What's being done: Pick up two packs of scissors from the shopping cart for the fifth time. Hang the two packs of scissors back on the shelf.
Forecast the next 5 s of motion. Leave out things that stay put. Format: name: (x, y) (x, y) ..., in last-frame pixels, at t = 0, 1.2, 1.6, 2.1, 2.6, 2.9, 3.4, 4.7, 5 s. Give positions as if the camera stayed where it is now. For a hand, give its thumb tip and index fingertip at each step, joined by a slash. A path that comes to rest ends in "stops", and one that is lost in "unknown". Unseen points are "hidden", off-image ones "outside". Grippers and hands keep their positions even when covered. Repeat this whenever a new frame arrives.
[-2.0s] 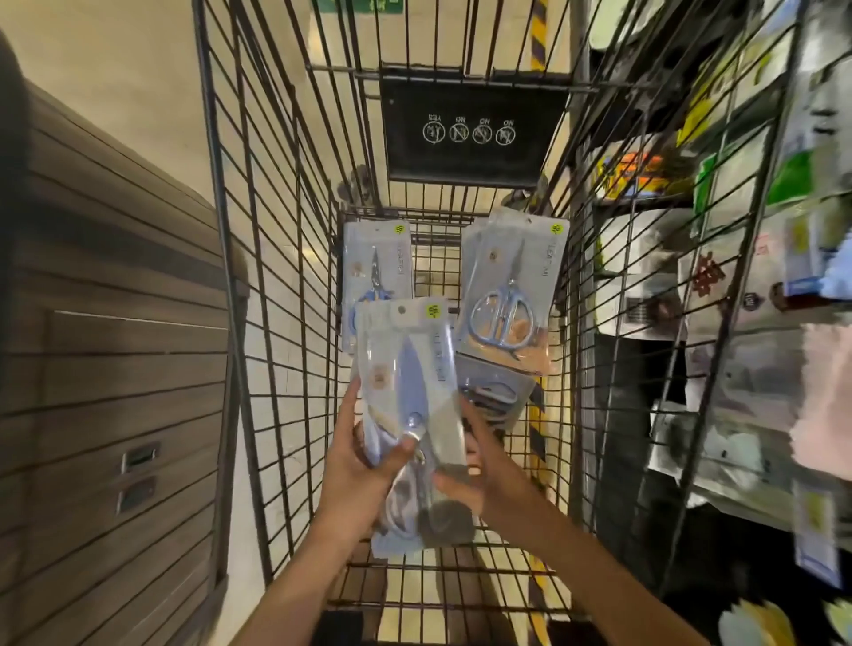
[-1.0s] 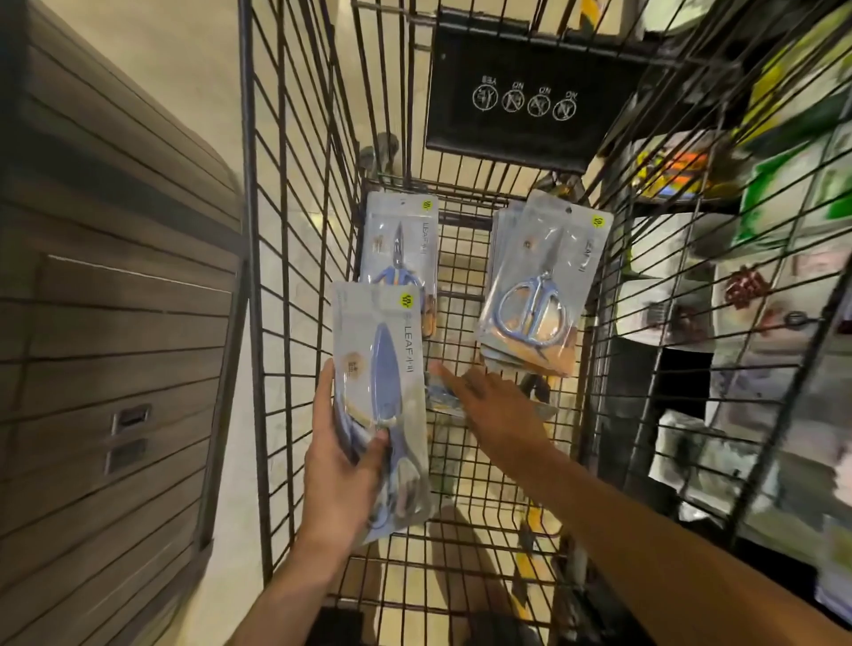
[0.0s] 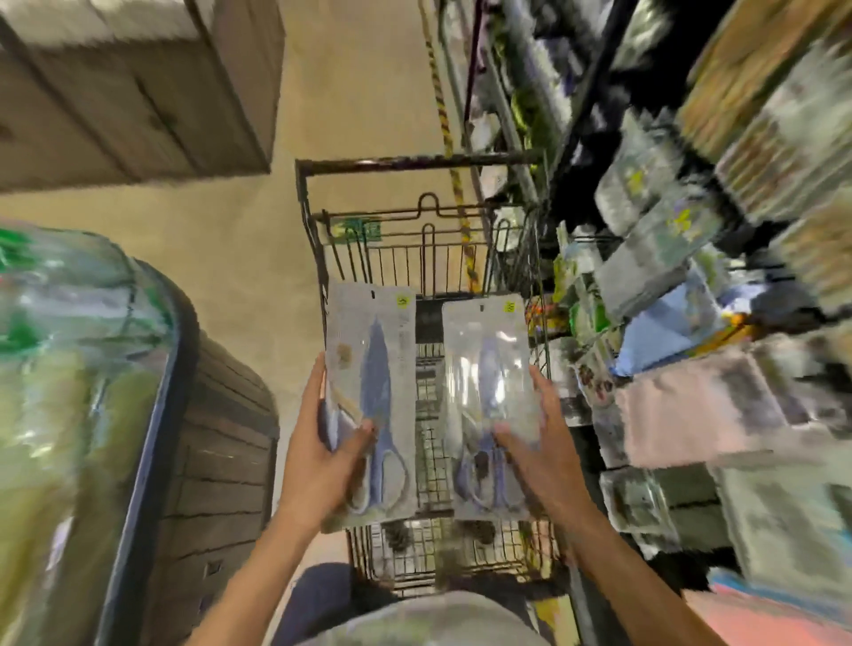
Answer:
left hand: (372, 422)/(330, 357) outside unknown

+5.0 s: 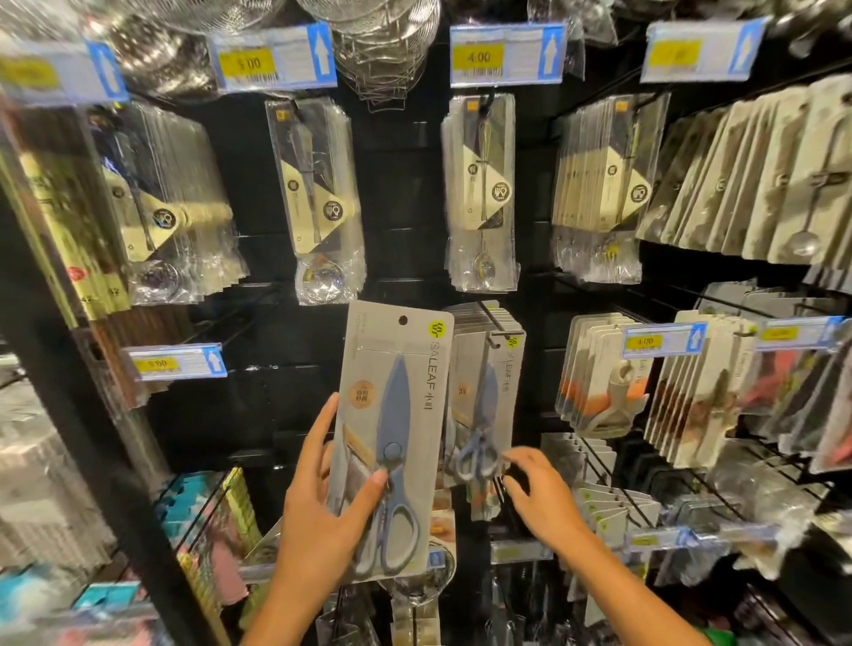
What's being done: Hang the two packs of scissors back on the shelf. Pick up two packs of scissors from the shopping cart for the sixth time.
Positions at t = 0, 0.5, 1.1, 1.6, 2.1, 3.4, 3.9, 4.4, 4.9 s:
pack of blue-bladed kitchen scissors: (391, 438) (454, 452) (499, 481) (521, 460) (515, 410) (485, 425) hidden hidden hidden
left hand: (390, 478)/(340, 399) (444, 484)/(399, 406) (498, 512)/(442, 417) (510, 478)/(455, 396) (497, 455)/(458, 382) outside/(251, 600) outside unknown
right hand: (504, 475)/(501, 450) (490, 469)/(500, 407) (532, 491)/(541, 430) (548, 459)/(548, 403) (511, 457)/(538, 382) (395, 603)/(370, 562) outside outside outside

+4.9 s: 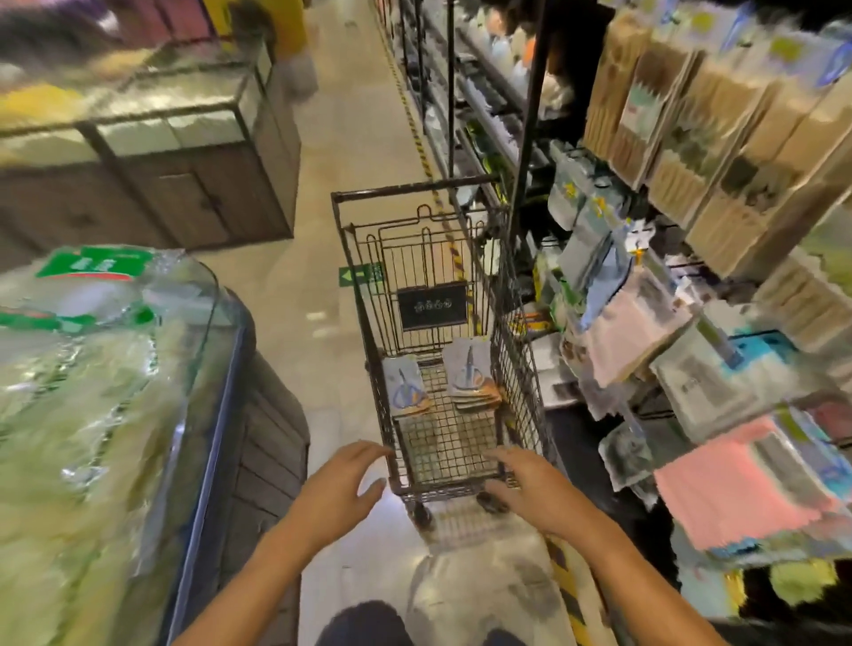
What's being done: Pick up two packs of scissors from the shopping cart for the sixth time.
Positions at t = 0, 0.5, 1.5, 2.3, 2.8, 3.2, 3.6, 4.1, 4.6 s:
pack of blue loop-handled steel scissors: (470, 369) (470, 369) (470, 369) (470, 365) (451, 358) (425, 361) (420, 362) (421, 346) (394, 275)
pack of blue loop-handled steel scissors: hidden hidden hidden hidden (466, 338) (463, 351) (466, 364) (462, 363) (454, 307)
left hand: (384, 477)/(390, 446) (392, 406)/(401, 382) (428, 393)/(430, 385) (436, 389)/(435, 376) (448, 369)/(439, 352) (424, 372)/(413, 352) (422, 373)/(411, 352) (418, 353)/(407, 334) (394, 279)/(376, 252)
right hand: (485, 482)/(480, 450) (457, 405)/(454, 388) (474, 385)/(471, 379) (474, 370)/(489, 362) (465, 372)/(465, 354) (464, 360)/(476, 356) (464, 376)/(485, 353) (470, 370)/(477, 353) (458, 317)/(480, 296)

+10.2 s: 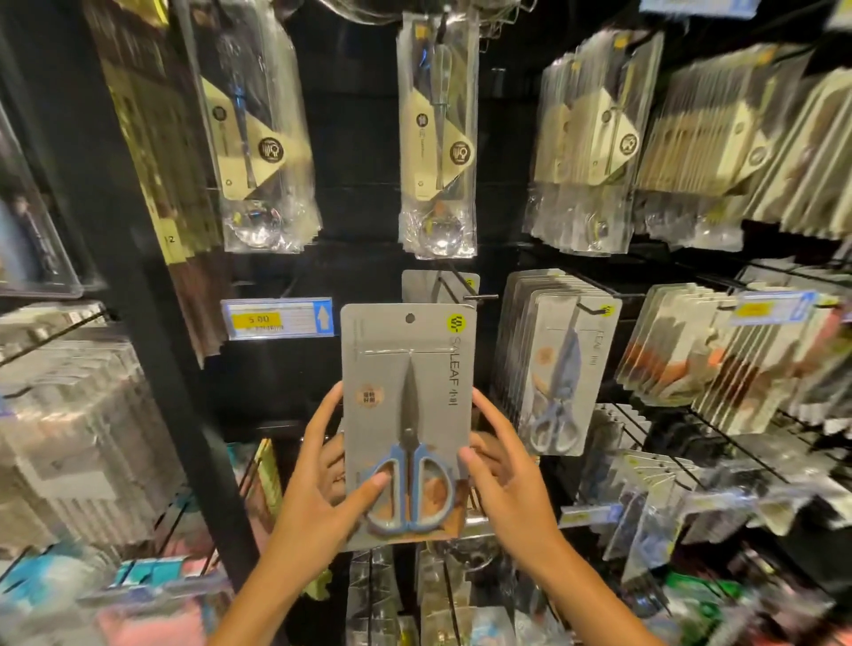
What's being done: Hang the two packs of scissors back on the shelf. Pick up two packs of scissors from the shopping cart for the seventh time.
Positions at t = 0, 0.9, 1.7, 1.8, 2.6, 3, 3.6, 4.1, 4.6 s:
pack of blue loop-handled steel scissors: (407, 425) (468, 413) (449, 339) (448, 335) (412, 367) hidden hidden hidden hidden
left hand: (397, 476)/(342, 388) (451, 450)/(409, 368) (435, 378)/(405, 322) (429, 384)/(405, 331) outside outside unknown
right hand: (468, 449)/(473, 394) (516, 435)/(520, 389) (451, 386)/(484, 334) (455, 386)/(482, 342) outside outside outside outside outside

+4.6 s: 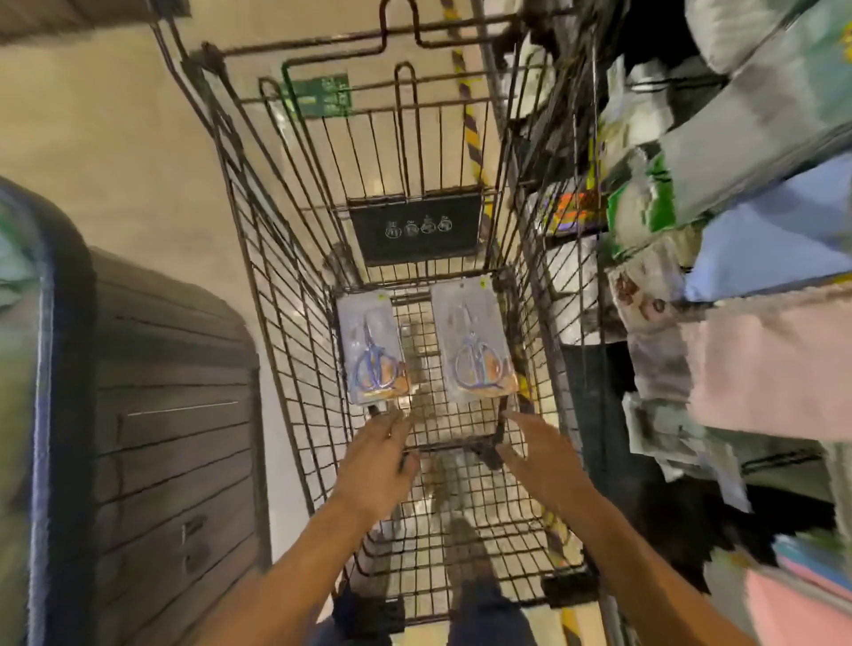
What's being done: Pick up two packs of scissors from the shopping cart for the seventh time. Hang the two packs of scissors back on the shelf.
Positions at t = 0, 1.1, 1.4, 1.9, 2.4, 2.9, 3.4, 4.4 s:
pack of blue loop-handled steel scissors: (473, 338) (466, 342) (460, 366) (420, 368) (401, 367) (401, 363) (341, 365) hidden
pack of blue loop-handled steel scissors: hidden hidden (462, 288) (470, 332) (469, 335) (466, 352) (501, 422) hidden
left hand: (416, 449)/(412, 417) (423, 403)/(426, 374) (435, 396)/(420, 363) (413, 390)/(391, 345) (394, 393)/(375, 345) (388, 395)/(371, 338) (303, 414)/(271, 303) unknown
right hand: (504, 448)/(506, 423) (478, 363)/(493, 340) (482, 392)/(493, 356) (464, 367)/(484, 343) (463, 360)/(498, 334) (473, 371)/(486, 347) (511, 486)/(584, 433) unknown

